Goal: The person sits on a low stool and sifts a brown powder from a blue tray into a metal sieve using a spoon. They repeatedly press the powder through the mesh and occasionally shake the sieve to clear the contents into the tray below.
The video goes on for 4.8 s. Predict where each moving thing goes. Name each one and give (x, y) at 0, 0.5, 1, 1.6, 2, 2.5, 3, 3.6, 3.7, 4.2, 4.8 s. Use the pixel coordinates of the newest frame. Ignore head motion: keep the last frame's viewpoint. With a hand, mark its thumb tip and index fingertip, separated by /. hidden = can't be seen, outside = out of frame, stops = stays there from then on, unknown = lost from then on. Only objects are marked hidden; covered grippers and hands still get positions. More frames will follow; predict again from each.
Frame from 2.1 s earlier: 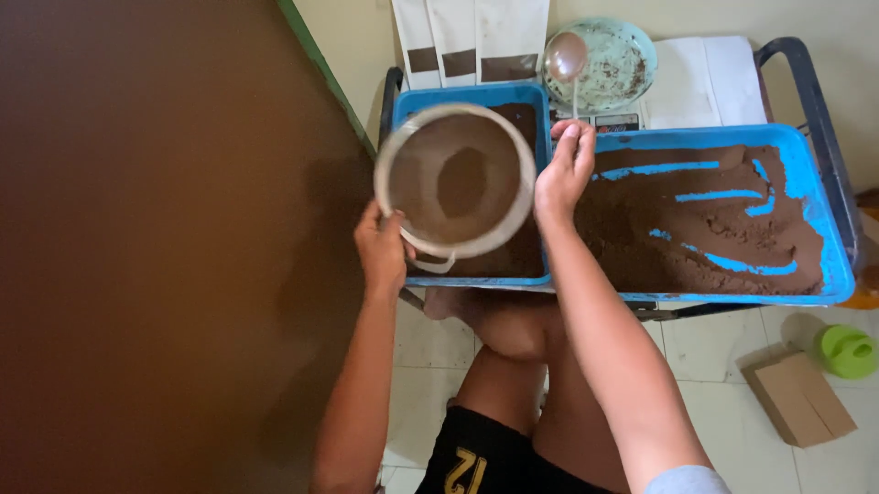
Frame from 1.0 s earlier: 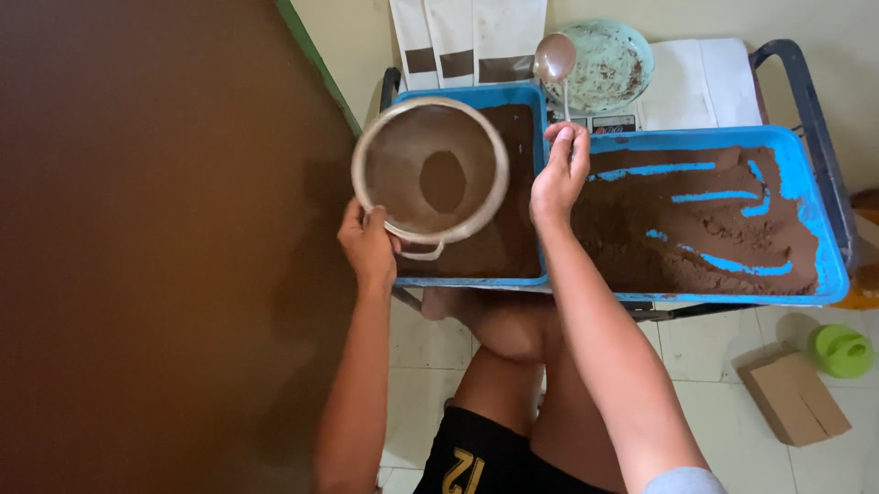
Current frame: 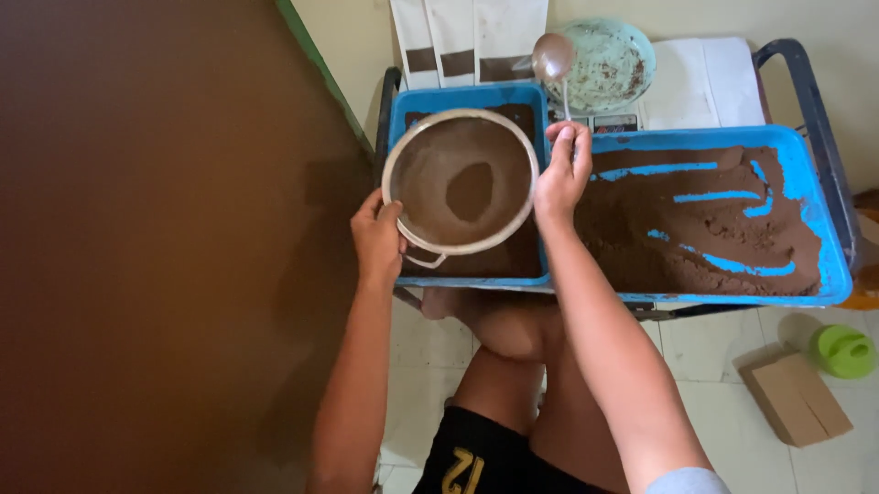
round metal mesh sieve: (460, 181) (462, 186) (433, 162) (449, 173) (412, 124) (458, 141) (456, 131) (441, 125) (457, 132) (450, 140) (423, 131)
metal spoon: (563, 86) (561, 85) (563, 85) (564, 86) (581, 83) (578, 85) (587, 62) (589, 56) (562, 56) (565, 54) (570, 52)
left hand: (396, 205)/(394, 188) (398, 207)/(396, 188) (382, 203)/(376, 185) (390, 203)/(387, 186) (348, 155)/(346, 139) (398, 161)/(399, 143) (392, 148)/(399, 130) (376, 144)/(382, 125) (393, 152)/(397, 129) (385, 165)/(391, 147) (363, 160)/(368, 139)
right hand: (568, 127)/(549, 135) (565, 128)/(546, 135) (566, 129)/(549, 135) (567, 130)/(549, 138) (588, 127)/(568, 132) (580, 122)/(562, 129) (589, 101)/(572, 98) (589, 91)/(571, 89) (565, 91)/(548, 94) (563, 89)/(547, 91) (569, 86)/(551, 86)

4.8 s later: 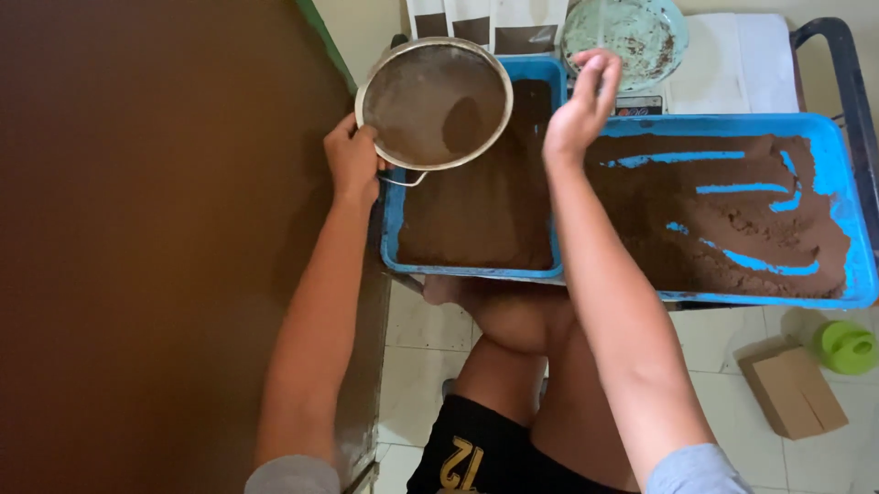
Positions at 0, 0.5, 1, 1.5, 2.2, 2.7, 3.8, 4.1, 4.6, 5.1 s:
round metal mesh sieve: (434, 104) (439, 106) (431, 106) (450, 121) (457, 137) (465, 154) (468, 161) (468, 162) (467, 159) (467, 168)
metal spoon: (600, 22) (615, 16) (594, 21) (591, 26) (492, 100) (485, 142) (522, 130) (491, 166) (490, 153) (499, 170)
left hand: (370, 133)/(375, 111) (376, 135)/(384, 116) (375, 145)/(367, 123) (393, 163)/(386, 144) (389, 156)/(386, 137) (399, 159)/(397, 140) stops
right hand: (596, 60)/(577, 60) (613, 61)/(591, 61) (589, 66)/(568, 66) (583, 71)/(568, 67) (530, 163)/(515, 129) (511, 178)/(503, 158) (567, 152)/(550, 138) (529, 174)/(515, 166) (539, 168)/(522, 159) (537, 171)/(526, 168)

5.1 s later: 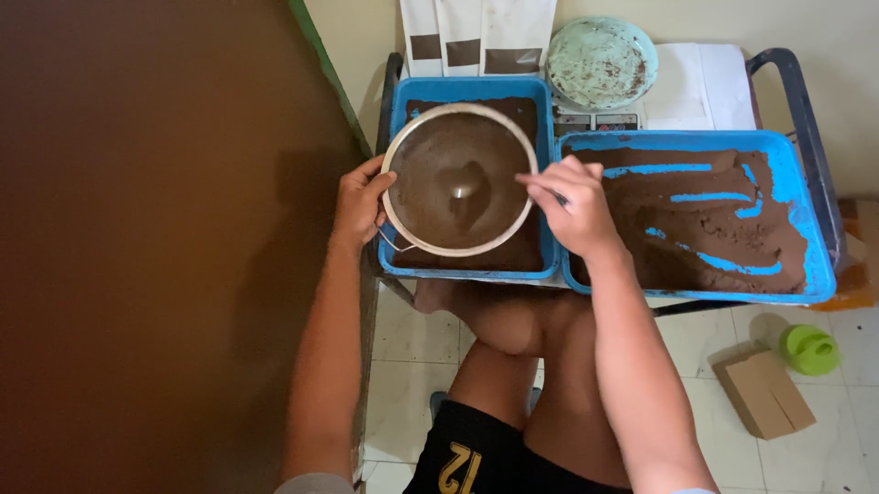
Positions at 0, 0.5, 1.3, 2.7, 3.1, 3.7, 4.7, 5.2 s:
round metal mesh sieve: (459, 180) (457, 178) (457, 183) (468, 152) (474, 141) (460, 153) stops
metal spoon: (492, 181) (492, 192) (500, 192) (522, 149) (530, 142) (511, 148) (493, 175) (494, 183)
left hand: (390, 175)/(391, 159) (388, 175)/(388, 157) (387, 176)/(388, 156) (397, 154)/(397, 155) (426, 177)/(402, 163) (399, 167)/(388, 159) (399, 174)/(388, 164) (397, 176)/(386, 165)
right hand: (527, 182)/(517, 179) (537, 188)/(527, 191) (540, 182)/(531, 185) (570, 158)/(556, 147) (578, 160)/(569, 141) (536, 184)/(526, 171) (521, 189)/(513, 181) (537, 197)/(523, 192)

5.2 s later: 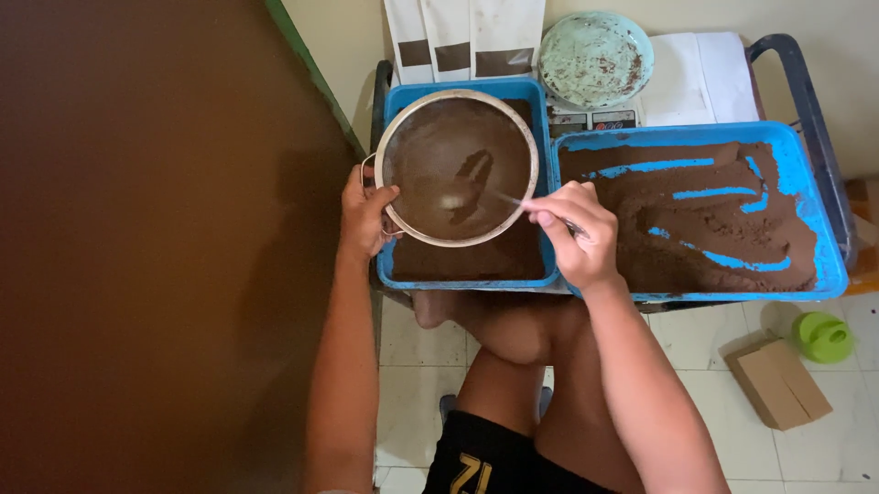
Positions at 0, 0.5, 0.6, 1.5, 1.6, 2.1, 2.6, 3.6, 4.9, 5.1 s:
metal spoon: (492, 195) (489, 171) (502, 151) (497, 171) (492, 170) (482, 184) (505, 155) (496, 198) (499, 171) (492, 178)
right hand: (537, 209)/(522, 203) (526, 201)/(512, 192) (536, 194)/(524, 179) (525, 185)/(516, 176) (525, 188)/(514, 174) (510, 197)/(502, 187) (531, 198)/(515, 184) (515, 211)/(510, 207) (535, 190)/(520, 179) (527, 197)/(516, 196)

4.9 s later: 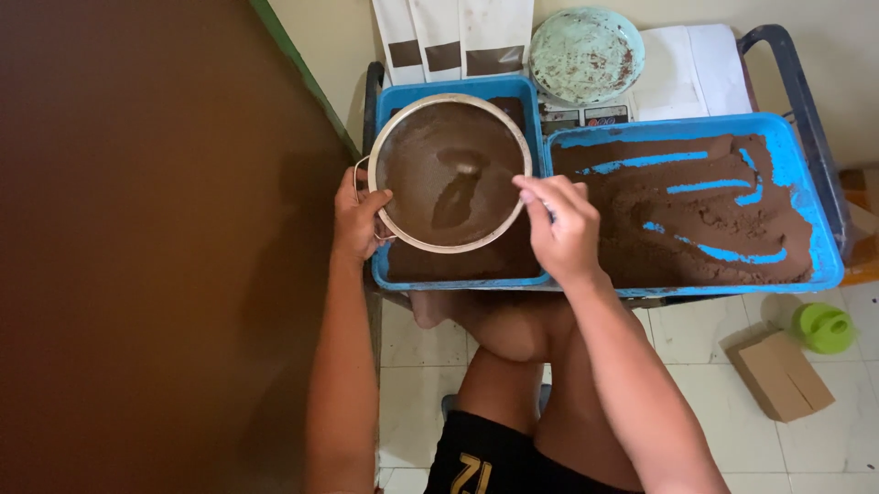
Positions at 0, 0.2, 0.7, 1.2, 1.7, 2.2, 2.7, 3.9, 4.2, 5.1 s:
round metal mesh sieve: (449, 173) (449, 176) (451, 177) (449, 174) (450, 175) (449, 174) (448, 165) (446, 165) (449, 147) (459, 166)
metal spoon: (492, 172) (485, 178) (510, 152) (488, 162) (494, 160) (478, 187) (488, 169) (510, 164) (487, 192) (508, 177)
right hand: (527, 189)/(512, 179) (520, 197)/(509, 196) (540, 184)/(527, 172) (521, 193)/(510, 182) (526, 191)/(513, 176) (513, 202)/(503, 189) (522, 196)/(510, 184) (523, 191)/(521, 181) (502, 208)/(501, 210) (573, 199)/(550, 193)

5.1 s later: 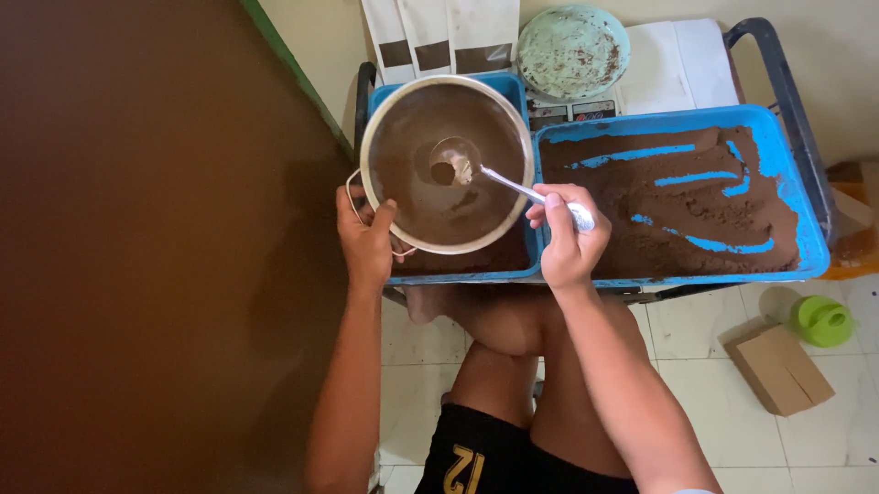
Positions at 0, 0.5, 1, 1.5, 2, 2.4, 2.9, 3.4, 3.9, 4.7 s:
round metal mesh sieve: (446, 165) (445, 182) (432, 177) (429, 178) (426, 175) (441, 188) (427, 170) stops
metal spoon: (492, 174) (487, 160) (486, 164) (470, 194) (477, 169) (449, 178) (476, 189) (471, 209) (487, 160) (505, 176)
left hand: (384, 203)/(367, 193) (375, 210)/(357, 199) (371, 207)/(354, 195) (370, 204)/(354, 191) (366, 199)/(354, 187) (376, 205)/(363, 191) (367, 198)/(352, 188) (373, 201)/(359, 189) (371, 202)/(357, 189) (364, 199)/(352, 189)
right hand: (556, 195)/(534, 190) (538, 194)/(523, 186) (514, 193)/(499, 188) (497, 205)/(492, 200) (514, 200)/(500, 187) (483, 214)/(472, 204) (506, 206)/(494, 200) (506, 211)/(496, 209) (524, 193)/(509, 184) (571, 205)/(552, 195)

